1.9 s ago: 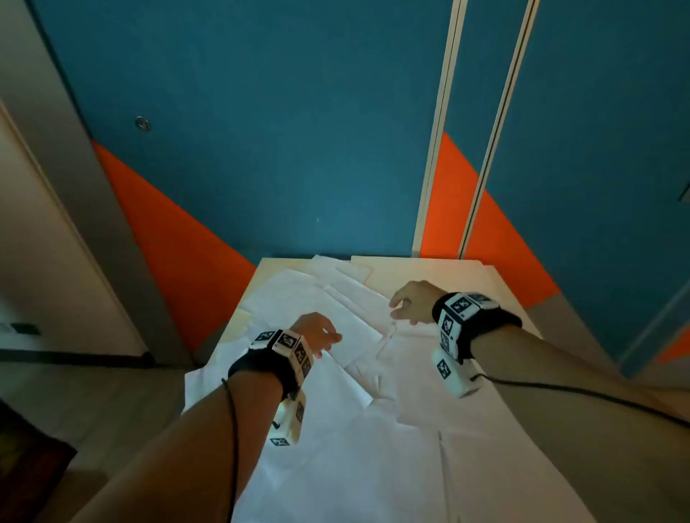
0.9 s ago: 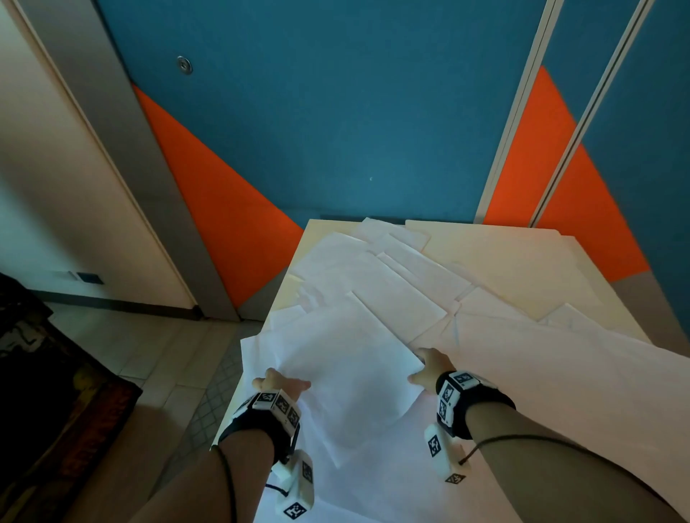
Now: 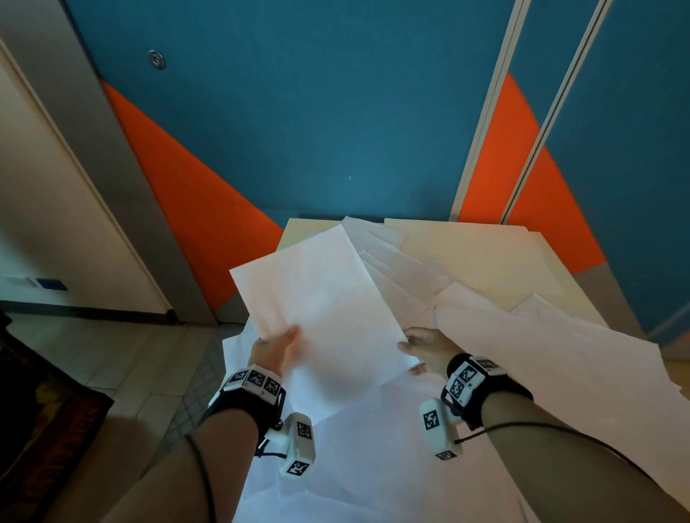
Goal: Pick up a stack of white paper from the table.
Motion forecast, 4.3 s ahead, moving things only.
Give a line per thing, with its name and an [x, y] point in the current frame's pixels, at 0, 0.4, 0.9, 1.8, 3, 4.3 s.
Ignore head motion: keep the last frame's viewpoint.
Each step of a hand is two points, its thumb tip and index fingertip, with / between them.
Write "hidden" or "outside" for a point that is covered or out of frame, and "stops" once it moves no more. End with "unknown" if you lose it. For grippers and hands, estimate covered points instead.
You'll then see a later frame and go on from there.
stack of white paper: [323, 321] [342, 319] [366, 317] [376, 314] [381, 294] [289, 307]
white paper sheet: [507, 347] [507, 347] [516, 359] [471, 231] hidden hidden
white paper sheet: [388, 458] [388, 458] [388, 458] [388, 458] [388, 458] [447, 325]
left hand: [297, 329]/[289, 337] [314, 320]/[299, 331] [335, 318]/[318, 323] [346, 305]/[328, 311] [330, 292]/[314, 291] [249, 323]/[239, 322]
right hand: [396, 344]/[391, 340] [481, 431]/[474, 359] [489, 400]/[474, 374] [539, 200]/[524, 173] [435, 252]/[440, 234] [441, 290]/[436, 282]

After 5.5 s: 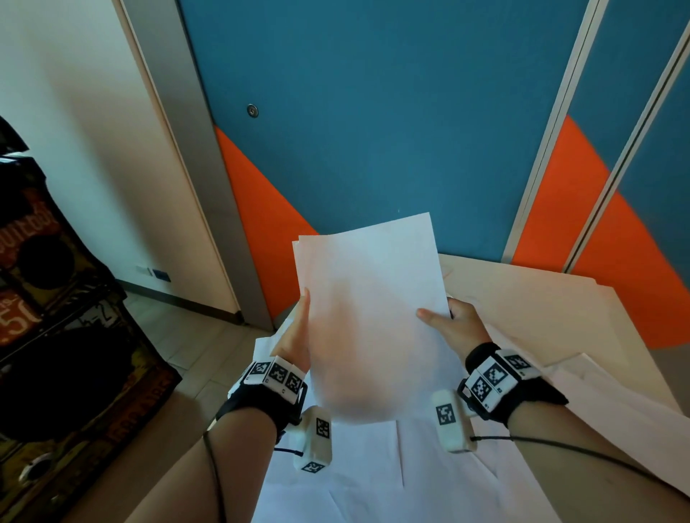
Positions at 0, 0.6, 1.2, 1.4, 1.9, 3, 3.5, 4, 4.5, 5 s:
stack of white paper: [372, 318] [325, 307] [312, 293] [315, 291] [305, 300] [304, 279] [347, 298] [310, 301] [272, 304] [266, 304]
white paper sheet: hidden [415, 326] [394, 321] [396, 321] [388, 315] [369, 287] hidden hidden hidden hidden
white paper sheets: [356, 455] [356, 455] [356, 455] [356, 455] [356, 455] [356, 455] [356, 455] [356, 455] [356, 455] [376, 376]
left hand: [309, 283]/[333, 296] [290, 312]/[281, 311] [283, 296]/[278, 298] [285, 296]/[280, 298] [276, 302]/[271, 306] [317, 311]/[319, 307] [308, 272]/[321, 289] [277, 307]/[270, 308] [242, 316]/[237, 316] [236, 315]/[228, 317]
right hand: [418, 311]/[418, 305] [428, 296]/[431, 291] [400, 323]/[422, 308] [397, 337]/[418, 311] [401, 330]/[416, 307] [414, 292]/[410, 286] [393, 304]/[390, 297] [385, 323]/[392, 318] [370, 407]/[402, 383] [404, 362]/[406, 354]

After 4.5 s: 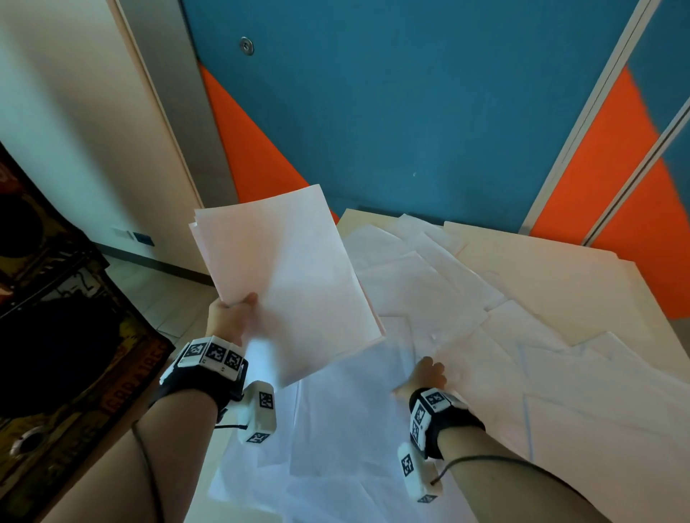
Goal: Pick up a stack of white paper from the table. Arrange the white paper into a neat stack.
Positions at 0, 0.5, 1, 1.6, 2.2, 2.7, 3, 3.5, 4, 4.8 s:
stack of white paper: [287, 283] [280, 283] [305, 284] [273, 285] [267, 294] [305, 293] [303, 284] [381, 295] [349, 277] [346, 278]
white paper sheets: [350, 404] [393, 355] [408, 384] [352, 405] [399, 333] [455, 200] [400, 274] hidden hidden hidden
white paper sheet: hidden hidden hidden hidden hidden [421, 455] [421, 455] [421, 455] [421, 455] [440, 413]
left hand: [254, 297]/[247, 296] [248, 297]/[237, 297] [278, 297]/[268, 298] [245, 300]/[233, 302] [236, 309]/[228, 310] [271, 302]/[264, 302] [311, 301]/[308, 300] [331, 259]/[336, 276] [310, 278]/[301, 274] [309, 285]/[300, 283]
right hand: [393, 391]/[425, 365] [433, 346]/[431, 335] [449, 376]/[456, 375] [395, 388]/[403, 373] [419, 316]/[430, 282] [507, 191]/[512, 191] [454, 257]/[452, 247] [436, 271]/[434, 255] [445, 350]/[451, 332] [462, 366]/[459, 352]

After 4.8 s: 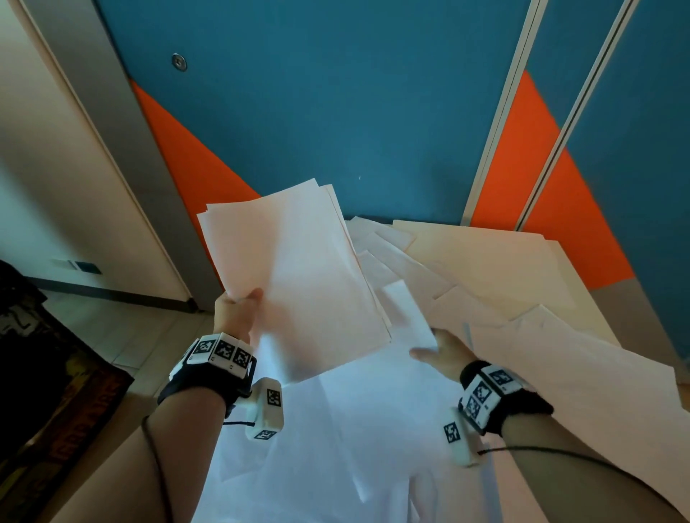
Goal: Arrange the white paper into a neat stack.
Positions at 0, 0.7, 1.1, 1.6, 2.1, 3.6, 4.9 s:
stack of white paper: [295, 280] [329, 287] [337, 269] [428, 305] [440, 299] [483, 320] [438, 289]
white paper sheet: [386, 394] [475, 224] [442, 294] hidden hidden hidden hidden
white paper sheet: hidden hidden hidden hidden [538, 475] [566, 480] [651, 329]
left hand: [258, 290]/[250, 290] [309, 289]/[299, 286] [361, 290]/[354, 289] [413, 298]/[403, 290] [402, 298]/[388, 289] [450, 319]/[433, 309] [451, 317]/[438, 310]
right hand: [410, 350]/[408, 337] [514, 205]/[514, 206] [471, 264]/[471, 256] [483, 277]/[486, 267] [575, 318]/[576, 307] [578, 456]/[630, 446] [658, 296]/[661, 291]

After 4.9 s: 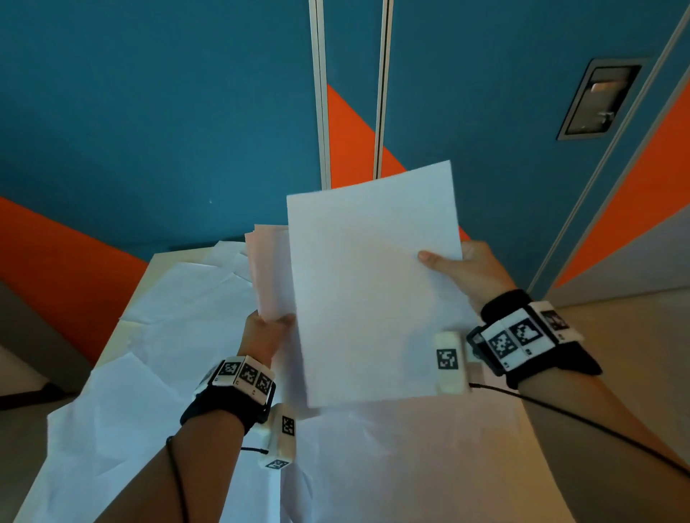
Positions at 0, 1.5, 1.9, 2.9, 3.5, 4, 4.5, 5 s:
stack of white paper: [275, 297] [309, 307] [311, 309] [265, 290] [321, 318] [319, 314] [286, 310] [300, 306]
white paper sheet: hidden [420, 361] [418, 355] [351, 301] hidden hidden hidden hidden
white paper sheets: hidden hidden hidden hidden [456, 321] [456, 321] [456, 321] [429, 353]
left hand: [291, 320]/[282, 316] [275, 319]/[261, 315] [277, 320]/[263, 317] [298, 315]/[281, 312] [291, 321]/[289, 313] [283, 312]/[275, 312] [250, 314]/[242, 313] [267, 311]/[258, 311]
right hand: [420, 257]/[420, 252] [432, 373]/[484, 350] [461, 344]/[462, 337] [399, 270]/[396, 271] [369, 292]/[365, 283] [383, 289]/[384, 287] [419, 370]/[453, 344] [463, 361]/[484, 360]

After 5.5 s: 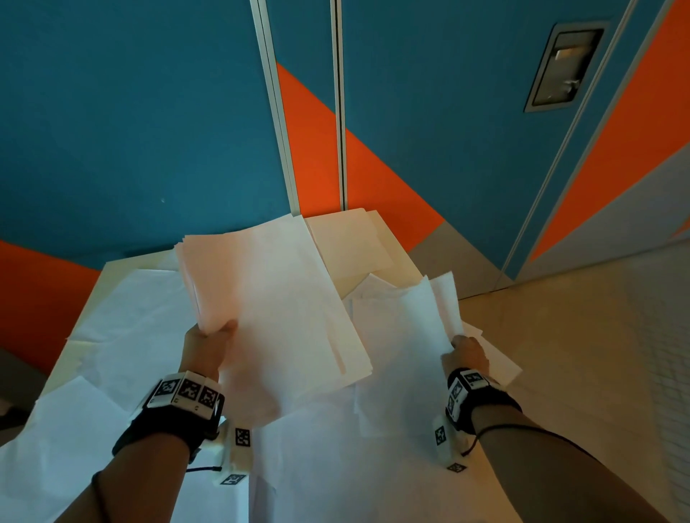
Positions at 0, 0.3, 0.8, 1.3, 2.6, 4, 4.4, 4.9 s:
stack of white paper: [274, 315] [270, 321] [257, 337] [290, 314] [283, 273] [343, 303] [363, 269] [282, 343]
white paper sheets: [404, 350] [390, 313] [347, 207] [291, 305] hidden hidden hidden hidden
white paper sheet: [213, 499] [213, 499] [213, 499] [213, 499] [213, 499] [221, 329] [273, 314] [279, 337]
left hand: [234, 322]/[227, 322] [229, 328]/[220, 329] [232, 329]/[225, 328] [226, 284]/[248, 299] [177, 370]/[174, 366] [215, 288]/[230, 286] [183, 309]/[195, 304] [213, 336]/[184, 301]
right hand: [453, 356]/[451, 347] [429, 301]/[432, 306] [411, 219]/[415, 199] [350, 294]/[350, 273] [303, 266]/[316, 266] [363, 295]/[374, 296] [342, 317]/[344, 314] [341, 327]/[332, 324]

